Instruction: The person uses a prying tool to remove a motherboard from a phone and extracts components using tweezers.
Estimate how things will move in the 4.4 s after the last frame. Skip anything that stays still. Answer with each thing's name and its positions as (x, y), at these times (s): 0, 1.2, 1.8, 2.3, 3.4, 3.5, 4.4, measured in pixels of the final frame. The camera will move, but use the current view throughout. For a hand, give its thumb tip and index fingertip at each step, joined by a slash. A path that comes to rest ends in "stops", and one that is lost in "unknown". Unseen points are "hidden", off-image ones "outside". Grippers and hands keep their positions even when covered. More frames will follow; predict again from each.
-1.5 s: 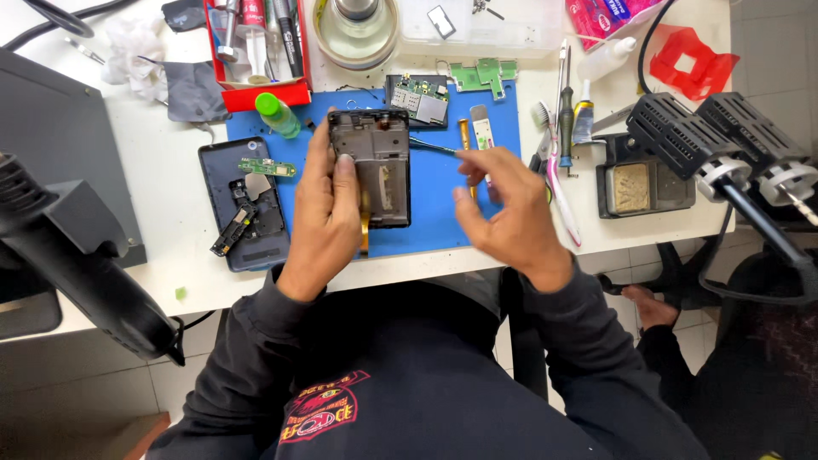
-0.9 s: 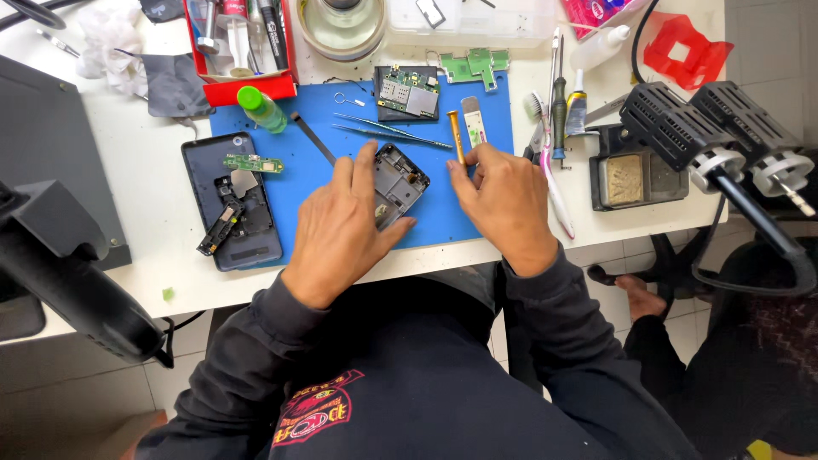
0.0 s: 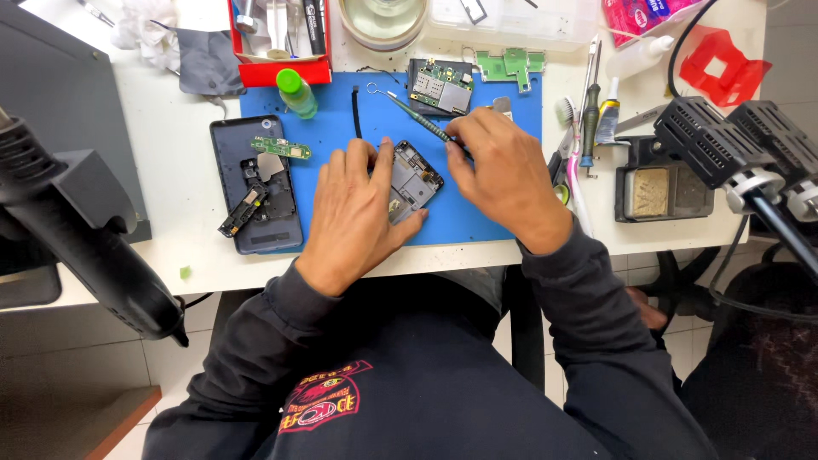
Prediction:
green metal tweezers: (438, 132) (457, 168) (428, 181) (417, 186) (412, 192) (412, 193) (347, 216)
left hand: (420, 216)/(387, 146) (430, 200)/(390, 140) (425, 202)/(391, 139) (424, 199)/(390, 138) (423, 197)/(390, 136) (423, 197)/(390, 136) (425, 204)/(381, 140)
right hand: (448, 143)/(451, 139) (464, 182)/(448, 164) (430, 186)/(424, 175) (427, 191)/(419, 180) (416, 185)/(420, 170) (417, 186)/(419, 171) (428, 177)/(431, 160)

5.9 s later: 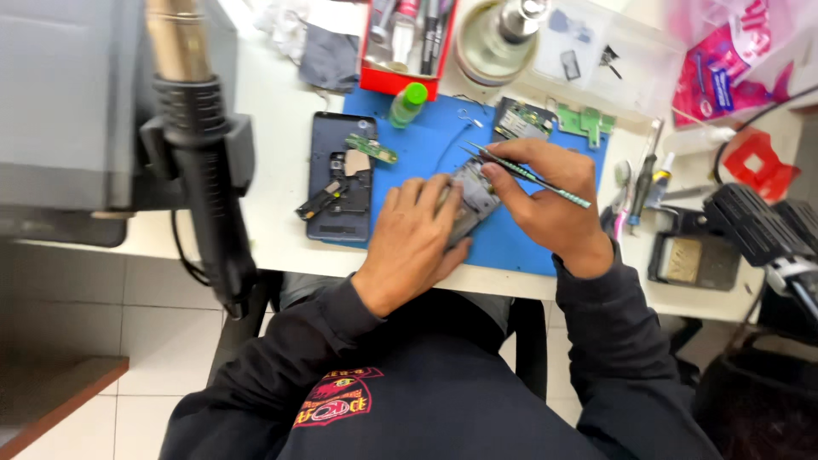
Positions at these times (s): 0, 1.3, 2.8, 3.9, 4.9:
green metal tweezers: (528, 176) (551, 205) (564, 196) (555, 201) (543, 206)
left hand: (462, 240)/(456, 188) (479, 215)/(469, 172) (478, 220)/(486, 178) (480, 217)/(480, 183) (479, 217)/(480, 184)
right hand: (479, 164)/(482, 149) (519, 190)/(514, 190) (533, 180)/(531, 178) (520, 183)/(521, 173) (508, 186)/(506, 184)

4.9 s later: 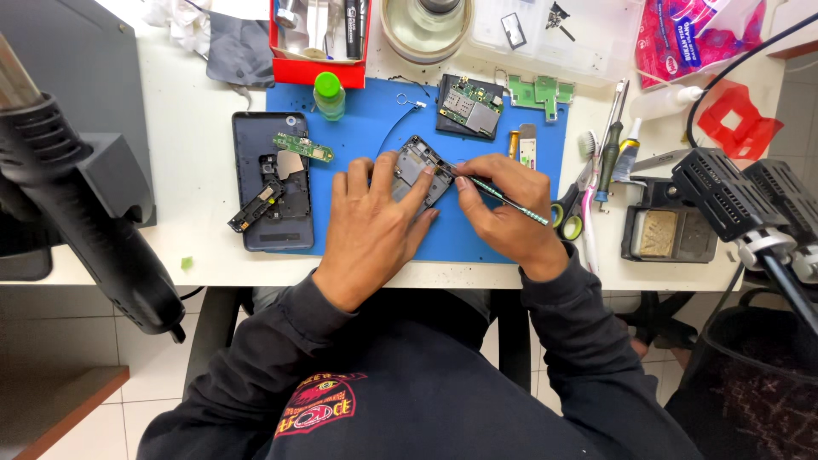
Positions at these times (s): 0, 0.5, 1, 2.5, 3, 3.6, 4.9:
green metal tweezers: (496, 194) (498, 192) (496, 195) (462, 223) (524, 193) (522, 196) (512, 211)
left hand: (433, 210)/(428, 175) (434, 210)/(429, 174) (433, 210)/(428, 174) (427, 212)/(421, 157) (430, 206)/(433, 153) stops
right hand: (457, 175)/(455, 173) (458, 171)/(457, 173) (459, 173)/(457, 174) (440, 200)/(438, 188) (489, 180)/(487, 170) (484, 179)/(483, 170) (476, 196)/(478, 188)

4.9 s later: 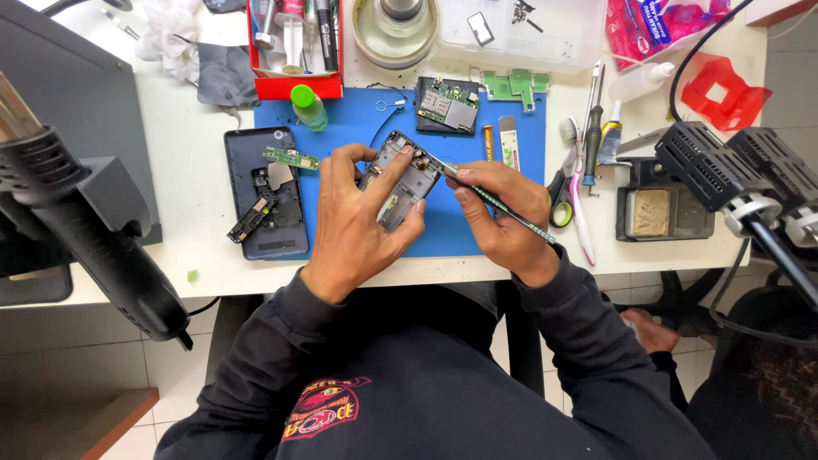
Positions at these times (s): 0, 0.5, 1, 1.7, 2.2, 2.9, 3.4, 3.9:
green metal tweezers: (492, 199) (493, 199) (489, 199) (493, 191) (497, 189) (483, 187) (480, 190) (472, 195)
left hand: (420, 199)/(411, 149) (419, 200)/(413, 152) (419, 201)/(412, 152) (420, 200)/(410, 150) (411, 202)/(404, 151) (406, 210)/(396, 137) (408, 210)/(391, 136) (409, 211)/(410, 154)
right hand: (456, 188)/(457, 180) (453, 189)/(452, 181) (451, 192)/(448, 186) (460, 185)/(460, 168) (467, 182)/(468, 167) (442, 182)/(443, 170) (437, 182)/(442, 175) (434, 181)/(443, 176)

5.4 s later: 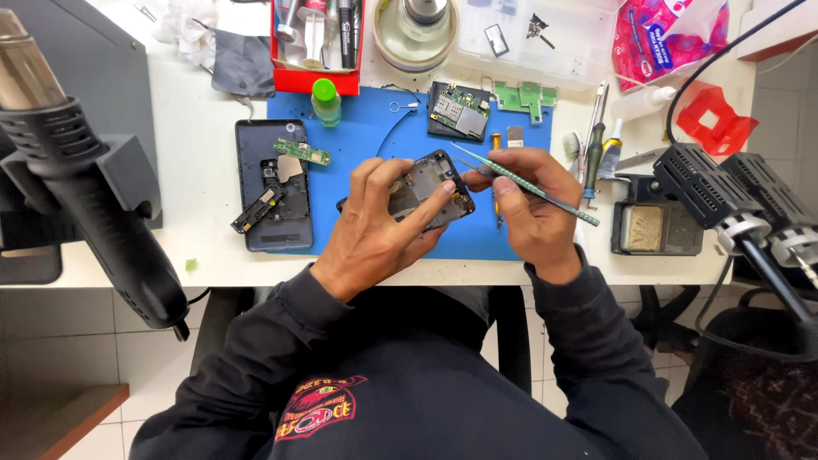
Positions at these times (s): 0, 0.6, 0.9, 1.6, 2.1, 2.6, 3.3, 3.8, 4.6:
green metal tweezers: (525, 184) (549, 182) (543, 182) (542, 171) (546, 178) (540, 159) (542, 161) (539, 159) (541, 152)
right hand: (497, 177)/(489, 150) (515, 181)/(509, 167) (505, 181)/(504, 167) (503, 172)/(504, 164) (492, 173)/(503, 166) (493, 164)/(500, 157) (495, 166)/(503, 157) (498, 166)/(503, 159) (500, 171)/(499, 168)

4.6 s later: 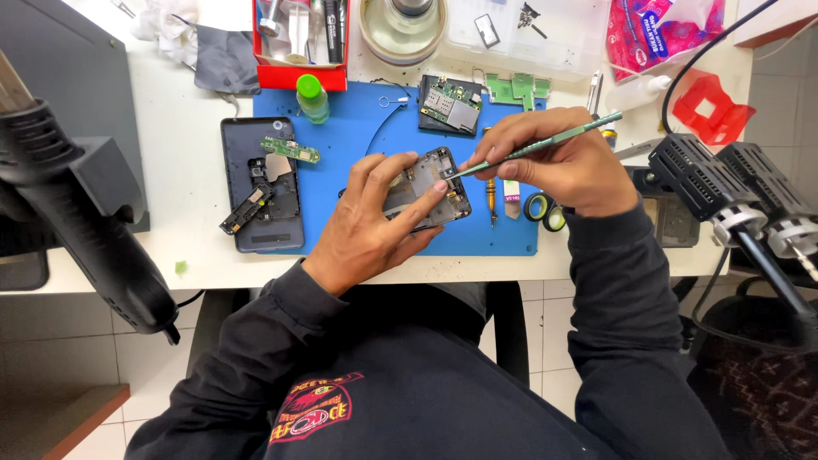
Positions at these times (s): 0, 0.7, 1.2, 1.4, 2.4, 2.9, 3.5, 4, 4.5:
gray phone midframe: (410, 194) (414, 196) (414, 197) (413, 195) (418, 189) (418, 189) (379, 211) stops
green metal tweezers: (533, 147) (538, 149) (550, 152) (551, 146) (545, 154) (556, 164) (437, 159) (424, 156) (425, 150)
tiny phone component: hidden hidden hidden (459, 164) (462, 144) (473, 142) (351, 166) (339, 167) hidden
left hand: (437, 220)/(446, 184) (439, 221)/(444, 185) (437, 219)/(442, 186) (436, 218)/(441, 186) (441, 204)/(434, 169) (440, 191)/(435, 161) (367, 184)/(345, 138) (344, 175)/(340, 147) (347, 174)/(343, 159)
right hand: (491, 167)/(490, 164) (497, 171)/(497, 167) (502, 171)/(504, 166) (501, 160)/(504, 156) (502, 150)/(504, 143) (517, 154)/(519, 150) (393, 165)/(395, 159) (382, 164)/(384, 158) (384, 156)/(386, 152)

